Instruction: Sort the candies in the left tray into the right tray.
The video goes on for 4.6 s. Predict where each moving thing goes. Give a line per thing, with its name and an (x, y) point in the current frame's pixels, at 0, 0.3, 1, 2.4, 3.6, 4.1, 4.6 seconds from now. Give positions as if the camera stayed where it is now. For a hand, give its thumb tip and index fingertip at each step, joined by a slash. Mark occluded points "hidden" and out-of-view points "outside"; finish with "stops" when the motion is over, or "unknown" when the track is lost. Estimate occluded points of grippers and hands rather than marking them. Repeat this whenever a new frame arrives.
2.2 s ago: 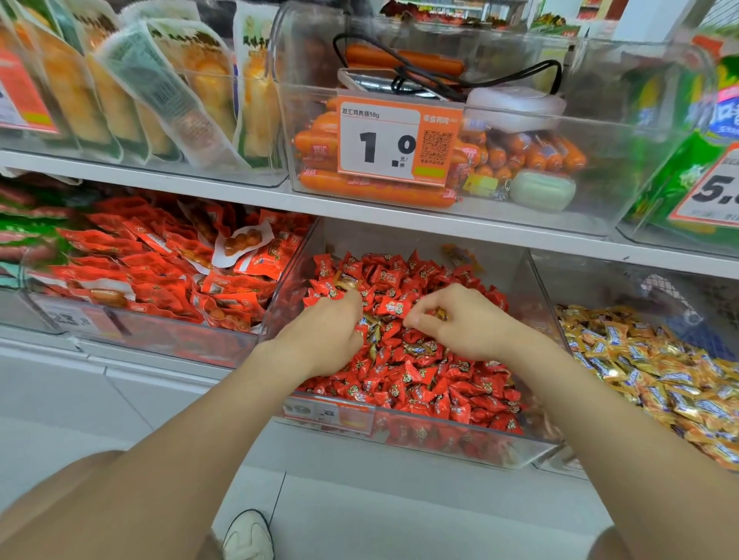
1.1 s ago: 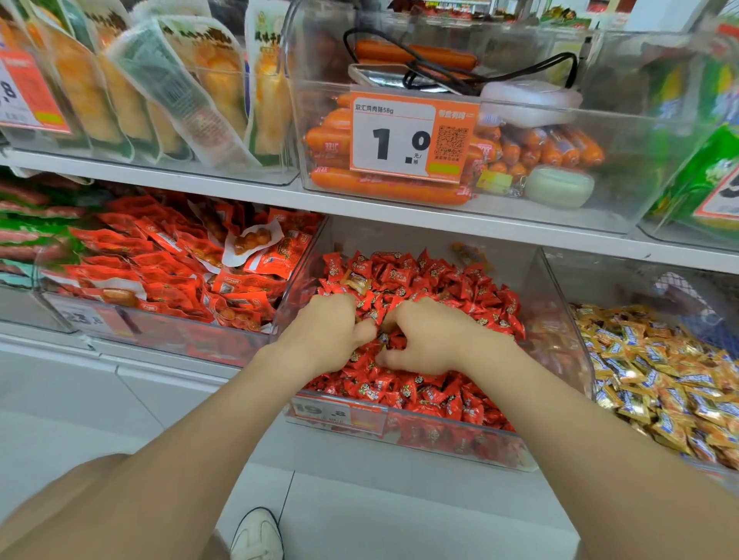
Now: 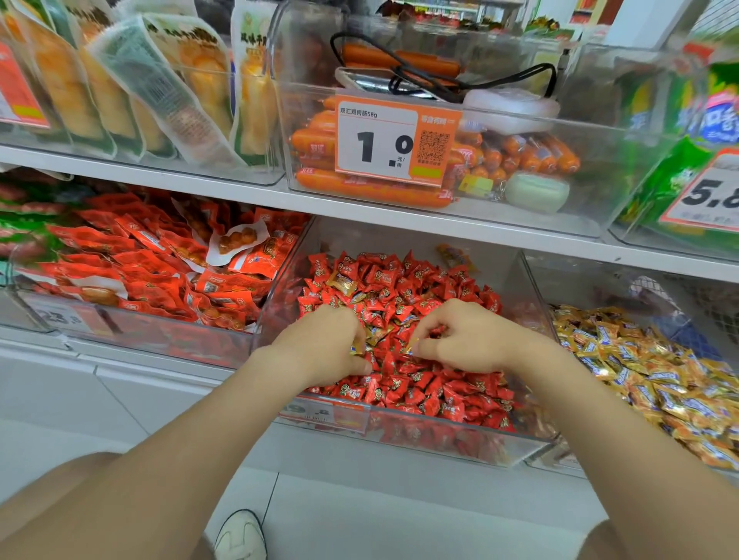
gold-wrapped candies: (436, 331) (441, 327) (450, 317) (644, 331) hidden hidden hidden
gold-wrapped candies: (359, 344) hidden hidden (492, 338) hidden hidden hidden
left hand: (372, 369)/(361, 356) (369, 357)/(369, 345) (383, 328)/(366, 339) (538, 330)/(537, 336) (390, 341)/(362, 321) (379, 342)/(321, 304) (358, 370)/(331, 342)
right hand: (412, 344)/(416, 352) (420, 313)/(446, 340) (440, 321)/(442, 335) (617, 325)/(619, 333) (489, 348)/(463, 338) (415, 355)/(400, 335) (399, 395)/(414, 358)

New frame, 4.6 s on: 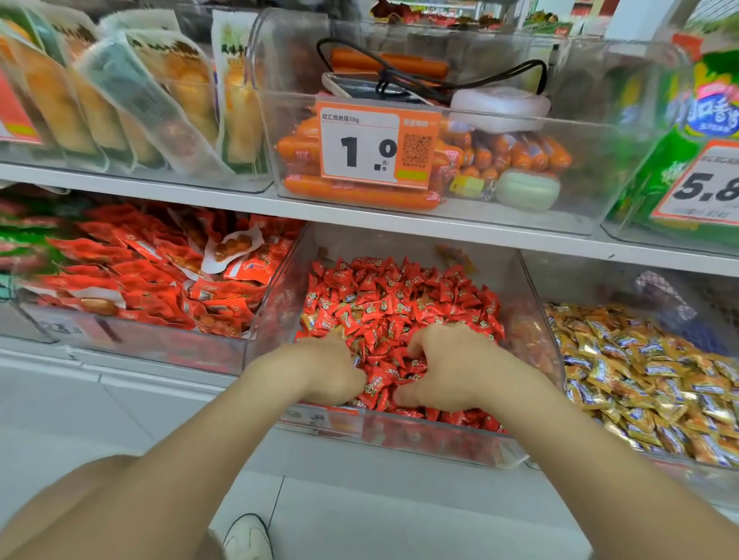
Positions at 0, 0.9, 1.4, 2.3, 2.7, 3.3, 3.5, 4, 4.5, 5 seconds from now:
gold-wrapped candies: hidden hidden hidden hidden (385, 377) (360, 324) (355, 327) (358, 328) (360, 329) hidden
left hand: (354, 374)/(328, 346) (403, 408)/(413, 310) (347, 380)/(381, 333) (394, 399)/(407, 386) (379, 395)/(387, 383) (367, 314)/(372, 309) (354, 307)/(373, 315) (374, 314)/(383, 321) (358, 333)/(364, 317) (358, 302)/(350, 312)
right hand: (396, 399)/(411, 361) (461, 388)/(423, 303) (401, 372)/(403, 355) (454, 383)/(463, 379) (396, 394)/(412, 384) (414, 322)/(394, 310) (410, 360)/(377, 313) (392, 348)/(385, 335) (417, 297)/(425, 321) (395, 344)/(416, 338)

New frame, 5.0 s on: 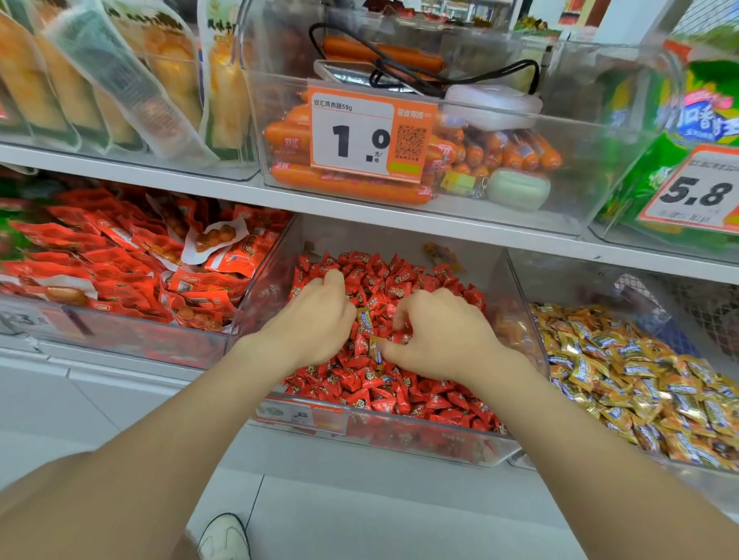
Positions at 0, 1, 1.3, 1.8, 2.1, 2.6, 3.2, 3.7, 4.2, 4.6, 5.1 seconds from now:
gold-wrapped candies: hidden hidden (370, 326) (383, 339) (381, 334) (377, 324) (363, 346) (374, 359) (411, 335) (664, 362) hidden
gold-wrapped candies: hidden hidden (410, 335) (437, 325) (442, 332) (444, 351) (426, 346) (412, 343) (495, 322) hidden hidden
left hand: (345, 298)/(336, 307) (387, 357)/(375, 339) (384, 326)/(358, 323) (388, 354)/(397, 343) (388, 348)/(391, 349) (402, 322)/(365, 346) (379, 364)/(371, 372) (375, 376)/(361, 368) (438, 345)/(409, 352) (711, 378)/(664, 381) (643, 377)/(637, 358)
right hand: (382, 341)/(403, 335) (412, 378)/(411, 345) (409, 334)/(435, 349) (433, 310)/(443, 333) (446, 315)/(446, 335) (415, 311)/(428, 353) (407, 377)/(402, 354) (402, 354)/(416, 359) (500, 300)/(527, 346) (623, 380)/(615, 358) (674, 358)/(656, 333)

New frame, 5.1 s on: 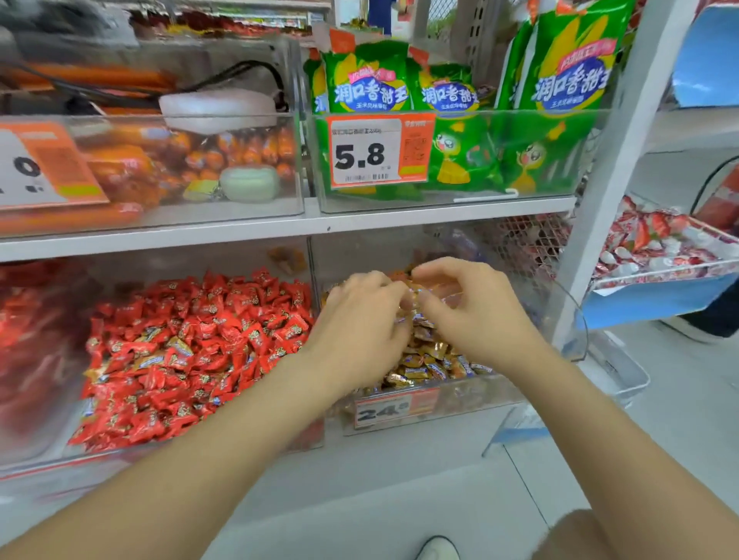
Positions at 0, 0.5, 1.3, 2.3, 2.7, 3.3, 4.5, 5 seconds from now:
gold-wrapped candies: hidden hidden hidden (229, 336) (216, 347) (197, 363) hidden (217, 359)
left hand: (408, 320)/(407, 305) (115, 350)/(140, 335) (116, 408)/(149, 337) (156, 400)/(185, 354) (132, 377)/(166, 374) (143, 407)/(142, 398) (155, 338)/(169, 350) (192, 370)/(164, 377)
right hand: (423, 296)/(411, 279) (220, 347)/(203, 354) (165, 385)/(145, 336) (241, 320)/(204, 323) (182, 372)/(188, 349) (188, 376)/(187, 372) (178, 333)/(191, 356) (194, 390)/(203, 394)

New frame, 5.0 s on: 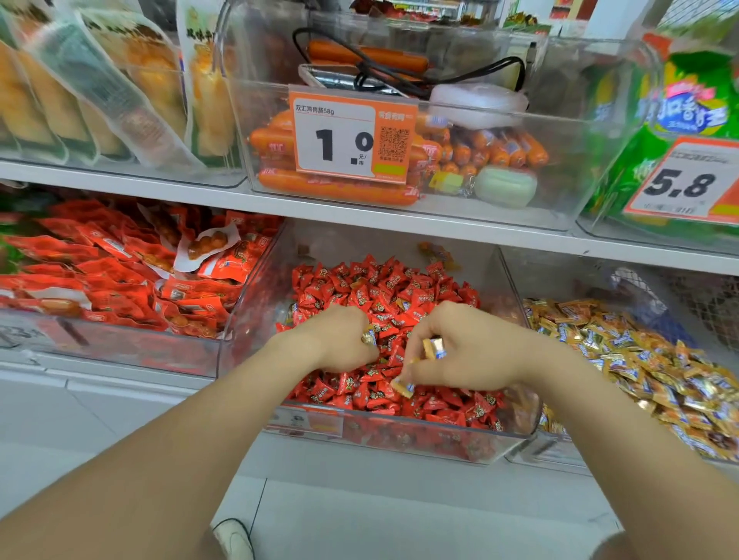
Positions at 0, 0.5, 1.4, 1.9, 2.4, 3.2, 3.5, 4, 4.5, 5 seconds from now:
gold-wrapped candies: (430, 351) (442, 297) (369, 336) (371, 331) (364, 341) (411, 327) (404, 316) (373, 324) (350, 334) (355, 323)
gold-wrapped candies: (369, 336) (361, 348) hidden hidden (344, 334) (330, 321) hidden hidden hidden hidden
left hand: (371, 347)/(349, 346) (367, 358)/(342, 358) (315, 360)/(301, 358) (316, 365)/(316, 366) (335, 313)/(315, 323) (326, 323)/(317, 332) (311, 352)/(310, 337) (323, 362)/(309, 344) (320, 336)/(307, 332) (324, 327)/(330, 333)
right hand: (404, 375)/(412, 381) (422, 304)/(417, 309) (362, 367)/(388, 352) (360, 362)/(387, 348) (351, 376)/(371, 373) (397, 319)/(408, 315) (396, 314)/(415, 305) (356, 329)/(376, 336) (343, 343)/(325, 322) (336, 338)/(340, 328)

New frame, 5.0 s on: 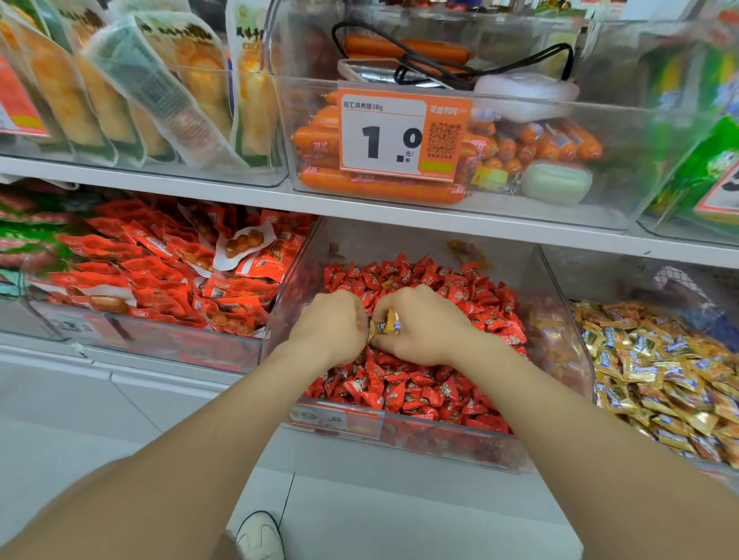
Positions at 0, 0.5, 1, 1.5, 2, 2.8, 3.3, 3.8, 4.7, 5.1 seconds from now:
gold-wrapped candies: (389, 323) (532, 319) (693, 371) hidden hidden hidden hidden hidden hidden hidden
gold-wrapped candies: hidden (424, 309) (698, 355) hidden hidden hidden hidden hidden hidden hidden
handful of red and gold candies: hidden hidden hidden hidden hidden (388, 318) (454, 342) hidden hidden hidden
gold-wrapped candy with a red candy: hidden hidden hidden hidden hidden hidden hidden hidden (473, 336) (484, 324)
left hand: (358, 326)/(364, 333) (474, 316)/(467, 310) (712, 371)/(713, 343) (705, 375)/(699, 340) (368, 342)/(343, 329) (373, 342)/(392, 332) (424, 369)/(454, 321) (424, 381)/(423, 351) (364, 332)/(397, 330) (399, 368)/(404, 348)
right hand: (371, 339)/(374, 328) (486, 309)/(505, 351) (676, 377)/(662, 341) (724, 340)/(695, 330) (439, 339)/(424, 332) (387, 370)/(388, 293) (478, 388)/(443, 309) (489, 339)/(467, 317) (477, 330)/(465, 327) (491, 326)/(462, 309)

